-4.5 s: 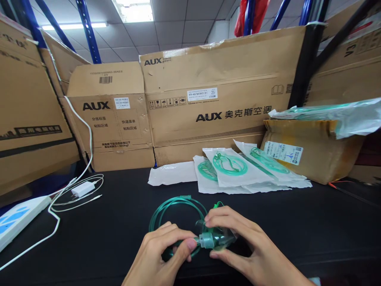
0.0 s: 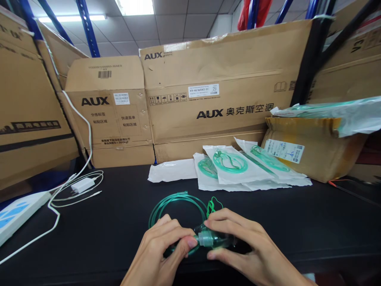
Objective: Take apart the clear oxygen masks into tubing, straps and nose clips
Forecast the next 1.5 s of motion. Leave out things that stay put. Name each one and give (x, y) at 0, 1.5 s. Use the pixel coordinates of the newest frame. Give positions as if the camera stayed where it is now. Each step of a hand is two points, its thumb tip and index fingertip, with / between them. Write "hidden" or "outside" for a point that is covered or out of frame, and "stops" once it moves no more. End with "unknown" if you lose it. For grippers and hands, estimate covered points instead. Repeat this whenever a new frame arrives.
right hand: (207, 257)/(203, 230) (209, 247)/(209, 240)

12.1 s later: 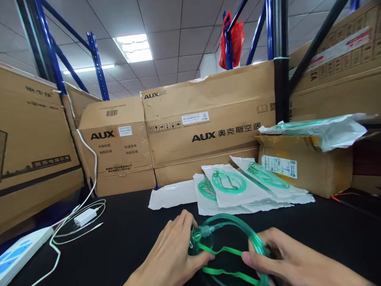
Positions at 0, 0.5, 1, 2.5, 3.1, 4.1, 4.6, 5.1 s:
clear oxygen mask with coiled green tubing: (226, 248) (221, 247) (220, 242) (234, 244) (222, 239) (217, 251) (207, 256) (207, 247)
white and clear plastic pouch: (174, 195) (174, 195) (167, 204) (162, 219) (154, 230) (152, 235) (160, 227) (155, 232)
left hand: (206, 252)/(196, 234) (196, 215)/(194, 218) (168, 207)/(163, 216) (179, 217)/(180, 226) (186, 222)/(194, 233) (190, 227)/(201, 221) (198, 238)/(209, 225) (195, 235)/(207, 226)
right hand: (240, 246)/(257, 264) (233, 250)/(241, 257) (230, 240)/(241, 250) (246, 233)/(238, 220) (233, 228)/(229, 215) (225, 240)/(227, 214) (211, 250)/(204, 221) (223, 253)/(207, 235)

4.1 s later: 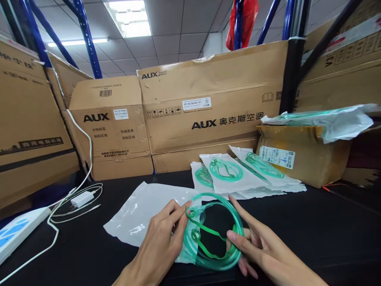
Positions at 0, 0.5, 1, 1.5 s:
clear oxygen mask with coiled green tubing: (213, 232) (204, 236) (204, 228) (197, 229)
white and clear plastic pouch: (150, 216) (158, 209) (153, 214) (166, 210)
left hand: (187, 210)/(198, 205) (195, 220)/(207, 209) (192, 217)/(204, 209) (199, 218)/(210, 218)
right hand: (222, 222)/(224, 199) (209, 231)/(201, 205) (220, 234)/(204, 217) (211, 229)/(201, 220)

